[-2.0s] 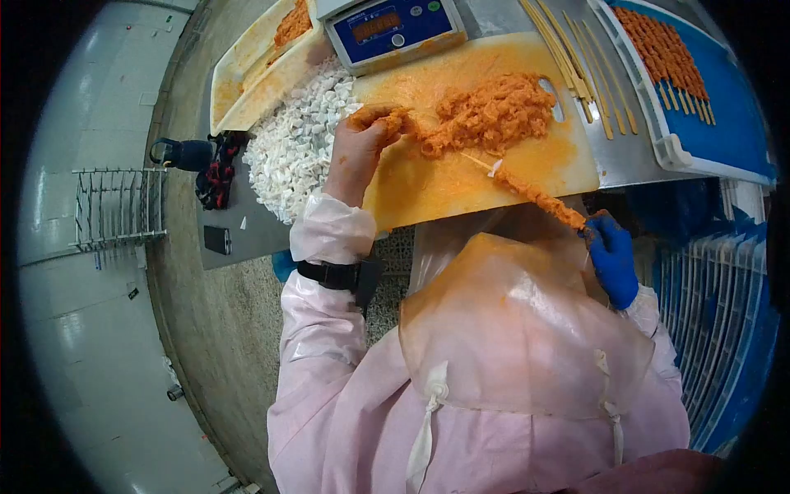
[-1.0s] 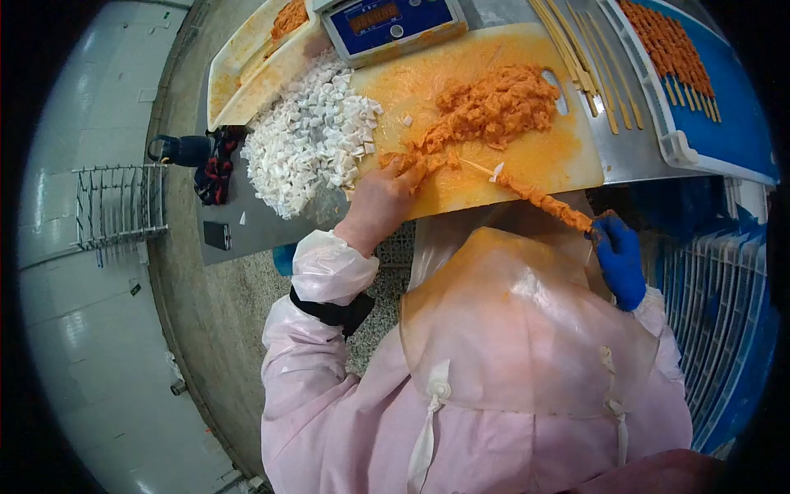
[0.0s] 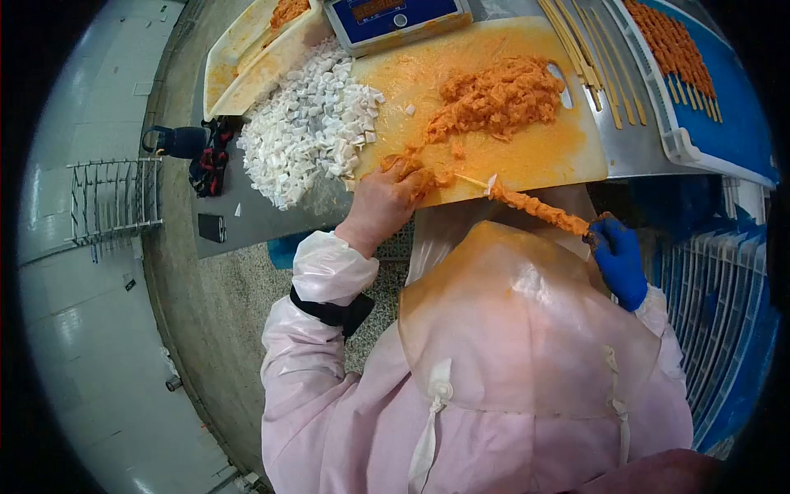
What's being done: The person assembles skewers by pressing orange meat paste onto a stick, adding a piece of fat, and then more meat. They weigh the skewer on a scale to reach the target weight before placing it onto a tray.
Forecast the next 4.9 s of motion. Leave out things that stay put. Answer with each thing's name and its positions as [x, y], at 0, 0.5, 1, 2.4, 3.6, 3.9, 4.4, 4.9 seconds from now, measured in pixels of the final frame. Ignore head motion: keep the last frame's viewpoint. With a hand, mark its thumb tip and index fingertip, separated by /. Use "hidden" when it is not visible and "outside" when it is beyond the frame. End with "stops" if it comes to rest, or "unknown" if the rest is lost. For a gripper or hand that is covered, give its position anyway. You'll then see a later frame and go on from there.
skewer loaded with orange meat: [533, 206] [532, 207] [527, 204] [504, 191] [483, 181] [483, 180] [477, 184] [488, 154]
handful of orange meat paste: [420, 177] [426, 178] [422, 171] [402, 165] [409, 162] [419, 157] [416, 158] [387, 146]
left hand: [421, 192]/[428, 175] [437, 194]/[442, 176] [429, 186]/[440, 170] [401, 182]/[405, 160] [417, 180]/[428, 159] [429, 181]/[441, 162] [424, 178]/[435, 159] [397, 144]/[396, 123]
right hand: [592, 235]/[589, 234] [590, 234]/[588, 232] [587, 228]/[585, 227] [571, 215]/[570, 210] [553, 202]/[555, 203] [554, 205]/[555, 206] [543, 210]/[542, 210] [563, 199]/[559, 202]

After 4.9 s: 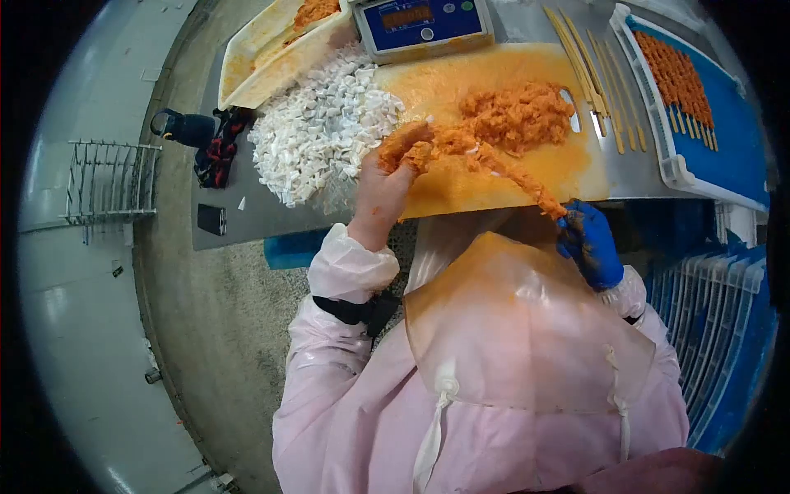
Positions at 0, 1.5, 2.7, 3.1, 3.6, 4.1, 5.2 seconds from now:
skewer loaded with orange meat: [504, 167] [517, 165] outside outside outside [506, 10] [586, 150]
handful of orange meat paste: [411, 151] [454, 143] [399, 161] [404, 162] [399, 166] [381, 152] [543, 78]
left hand: [421, 149]/[421, 129] [467, 137]/[476, 126] [399, 151]/[413, 144] [406, 155]/[419, 147] [398, 166]/[411, 150] [386, 150]/[401, 136] [555, 74]/[569, 71]
right hand: [568, 213]/[564, 217] [575, 212]/[575, 219] outside/[505, 8] outside outside [589, 76]/[586, 74] [614, 227]/[613, 246]

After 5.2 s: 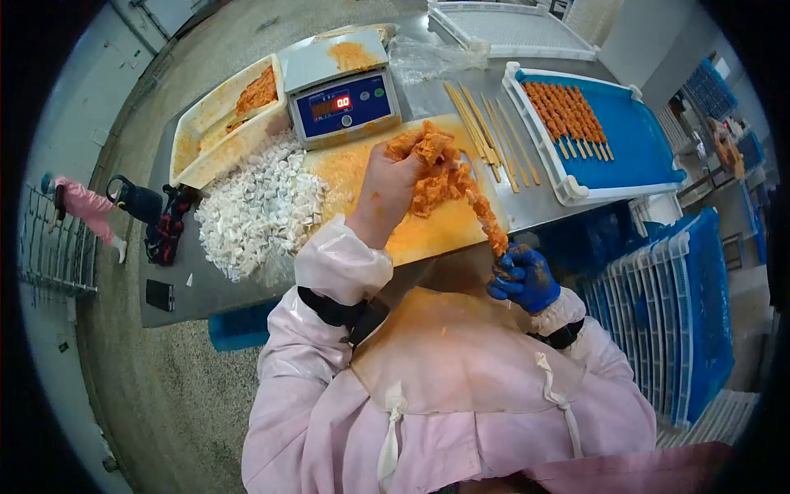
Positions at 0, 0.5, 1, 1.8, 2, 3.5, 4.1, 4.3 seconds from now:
skewer loaded with orange meat: [473, 194] [485, 190] [471, 189] [490, 173] [478, 172] [487, 155] [612, 111] [609, 117]
handful of orange meat paste: [427, 147] [446, 186] [443, 177] [467, 194] [477, 190] [480, 199] [424, 194] [426, 192]
left hand: [434, 142]/[446, 137] [456, 190]/[468, 171] [450, 182]/[459, 172] [476, 197]/[483, 183] [486, 195]/[491, 188] [484, 200]/[494, 198] [423, 189]/[434, 182] [425, 185]/[433, 175]
right hand: [512, 249]/[515, 263] [512, 246]/[515, 265] [507, 248]/[509, 259] [509, 235]/[512, 252] [505, 234]/[505, 252] [513, 227]/[514, 240] [624, 141]/[619, 142] [618, 142]/[616, 145]

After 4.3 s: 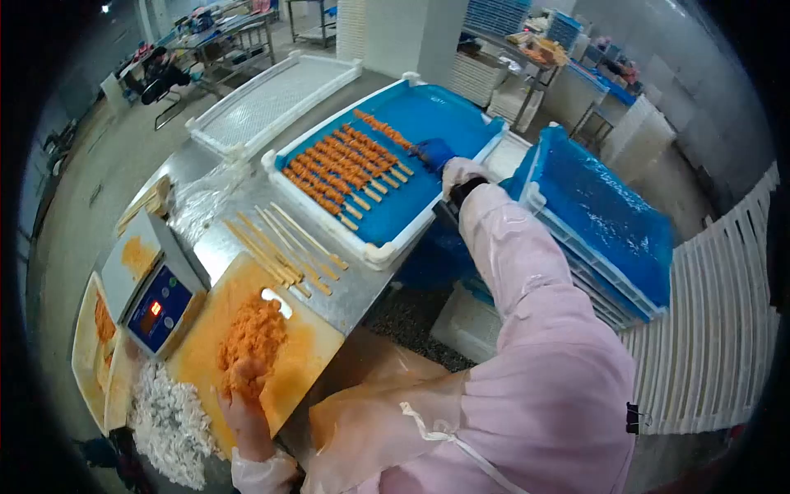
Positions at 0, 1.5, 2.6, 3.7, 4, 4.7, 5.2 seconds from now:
bamboo skewer stick: hidden hidden hidden [286, 265] [294, 266] [282, 289] [301, 332]
handful of orange meat paste: [244, 377] [249, 362] [259, 447] [229, 369] [228, 395] hidden hidden
left hand: [238, 373]/[240, 355] [249, 355]/[260, 347] [262, 447]/[266, 437] [242, 376]/[239, 371] [239, 399]/[233, 385] [241, 390]/[239, 388] [252, 386]/[245, 383]
right hand: [410, 150]/[410, 154] [411, 153]/[416, 145] [284, 268]/[288, 257] [328, 284]/[326, 279] [334, 285]/[332, 277] [322, 316]/[310, 293] [353, 354]/[343, 343]

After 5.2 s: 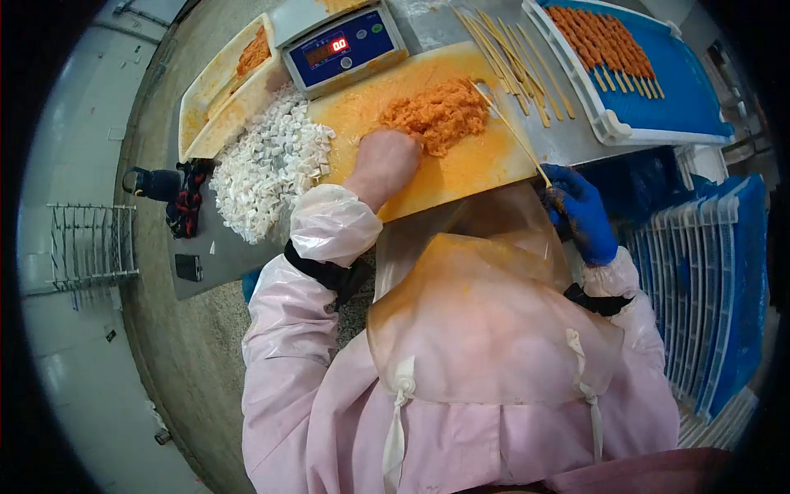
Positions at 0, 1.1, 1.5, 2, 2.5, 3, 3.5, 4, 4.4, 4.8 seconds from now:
bamboo skewer stick: [513, 133] [457, 187] [483, 188] [460, 196] [454, 196] [453, 194] [440, 190] [469, 195] [476, 184] [476, 180]
handful of orange meat paste: hidden [366, 175] [368, 186] [363, 184] [369, 186] [372, 183] [377, 180] [373, 158] [374, 179] [371, 170]
left hand: [410, 157]/[404, 151] [373, 189]/[376, 170] [373, 194]/[365, 187] [366, 191]/[362, 180] [375, 196]/[378, 180] [382, 191]/[383, 180] [383, 192]/[385, 180] [378, 172]/[381, 158] [383, 196]/[387, 184] [380, 190]/[384, 169]
right hand: [552, 189]/[545, 173] [520, 209]/[514, 198] [551, 213]/[545, 209] [530, 217]/[524, 211] [528, 215]/[522, 210] [527, 208]/[521, 203] [503, 199]/[495, 200] [532, 208]/[526, 209] [543, 204]/[537, 204] [545, 201]/[539, 202]

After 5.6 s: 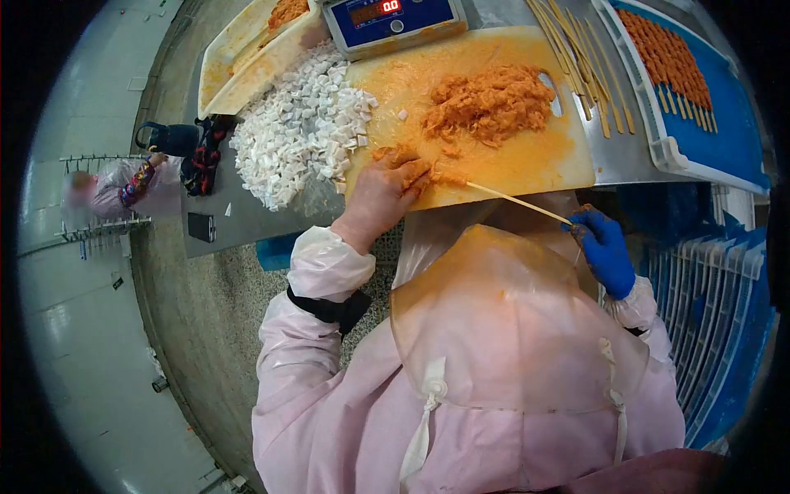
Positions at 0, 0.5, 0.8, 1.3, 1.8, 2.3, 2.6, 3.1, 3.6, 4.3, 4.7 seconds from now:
bamboo skewer stick: [506, 196] [500, 194] [493, 190] [496, 190] [489, 185] [485, 186] [486, 189] [490, 191] [503, 200] stops
handful of orange meat paste: [410, 167] [414, 169] [416, 169] [428, 168] [420, 161] [411, 169] [416, 166] [423, 166] [435, 167] [427, 168] [423, 171]
left hand: [419, 185]/[423, 165] [419, 184]/[427, 167] [422, 185]/[427, 167] [434, 184]/[444, 169] [431, 183]/[441, 166] [428, 189]/[427, 171] [430, 182]/[431, 166] [438, 184]/[439, 167] [446, 190]/[447, 174] [436, 197]/[446, 173] [430, 190]/[434, 174]
right hand: [575, 229]/[570, 222] [573, 222]/[567, 215] [567, 217]/[560, 210] [566, 214]/[560, 209] [561, 206]/[553, 198] [557, 211]/[547, 201] [556, 214]/[547, 206] [561, 215]/[551, 208] [567, 226]/[559, 216] stops

